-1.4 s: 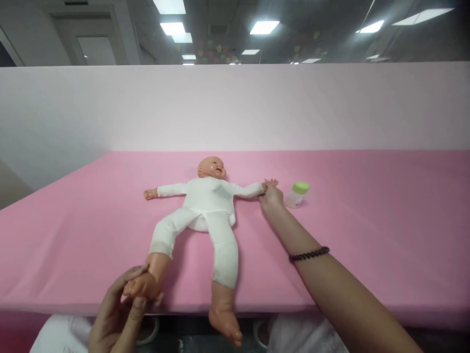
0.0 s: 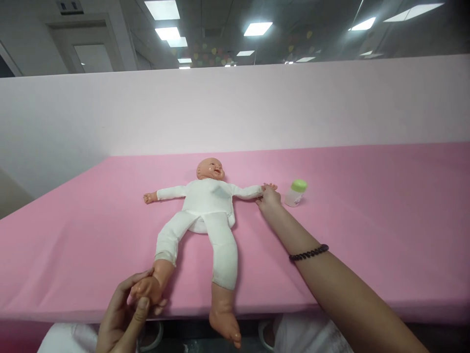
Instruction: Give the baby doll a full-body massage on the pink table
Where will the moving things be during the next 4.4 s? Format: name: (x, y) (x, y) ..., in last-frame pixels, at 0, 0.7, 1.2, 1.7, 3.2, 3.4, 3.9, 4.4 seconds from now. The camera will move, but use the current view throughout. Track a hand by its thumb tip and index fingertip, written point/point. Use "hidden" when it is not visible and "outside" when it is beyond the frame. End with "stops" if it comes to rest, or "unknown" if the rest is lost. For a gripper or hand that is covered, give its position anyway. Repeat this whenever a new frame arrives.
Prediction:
left hand: (149, 295)/(145, 275) (192, 212)/(192, 204) (138, 284)/(131, 267) (149, 259)/(143, 245) (144, 265)/(138, 248) (184, 219)/(183, 207) (160, 238)/(157, 221) (146, 295)/(143, 272)
right hand: (263, 186)/(265, 184) (217, 199)/(209, 194) (258, 172)/(266, 168) (256, 172)/(264, 168) (252, 172)/(260, 165) (221, 189)/(218, 178) (238, 174)/(244, 163) (264, 183)/(266, 181)

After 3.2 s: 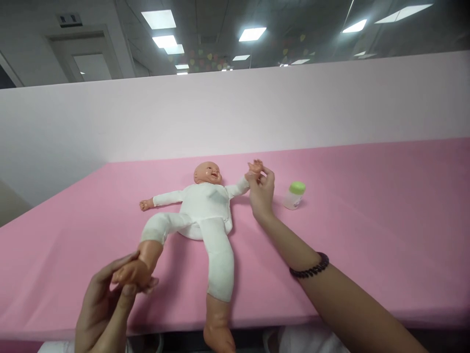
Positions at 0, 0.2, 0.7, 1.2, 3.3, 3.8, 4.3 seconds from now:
left hand: (136, 277)/(130, 258) (178, 226)/(178, 214) (152, 248)/(150, 230) (139, 308)/(137, 283) (138, 245)/(138, 232) (156, 204)/(153, 198) (162, 188)/(159, 185)
right hand: (249, 175)/(256, 168) (218, 194)/(214, 183) (233, 178)/(239, 167) (262, 185)/(264, 183) (237, 199)/(250, 184) unknown

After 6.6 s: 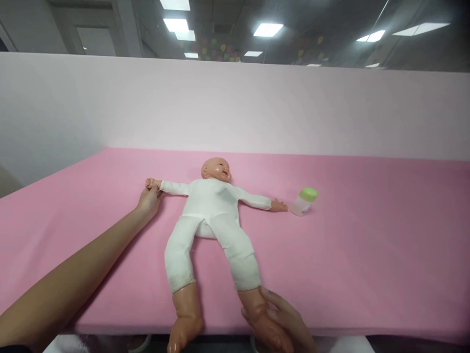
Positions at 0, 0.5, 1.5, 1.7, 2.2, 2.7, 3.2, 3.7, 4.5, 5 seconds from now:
left hand: (156, 182)/(159, 183) (189, 208)/(197, 199) (158, 180)/(158, 180) (183, 199)/(187, 189) (157, 181)/(157, 180) (168, 188)/(167, 181) (178, 191)/(178, 184) (155, 187)/(155, 187) (171, 185)/(171, 181) (161, 182)/(160, 181)
right hand: (270, 306)/(255, 293) (210, 233)/(200, 210) (255, 334)/(253, 298) (204, 255)/(201, 232) (251, 342)/(245, 301) (238, 306)/(236, 274) (204, 287)/(200, 257) outside/(259, 326) (226, 309)/(216, 279) (262, 350)/(241, 322)

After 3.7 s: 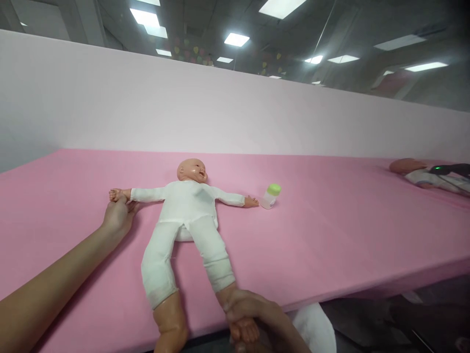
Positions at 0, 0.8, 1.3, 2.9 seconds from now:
left hand: (127, 194)/(127, 193) (144, 191)/(145, 185) (133, 188)/(131, 187) (150, 196)/(137, 183)
right hand: outside/(237, 320) (205, 312)/(194, 284) (241, 342)/(221, 321) (257, 229)/(248, 222)

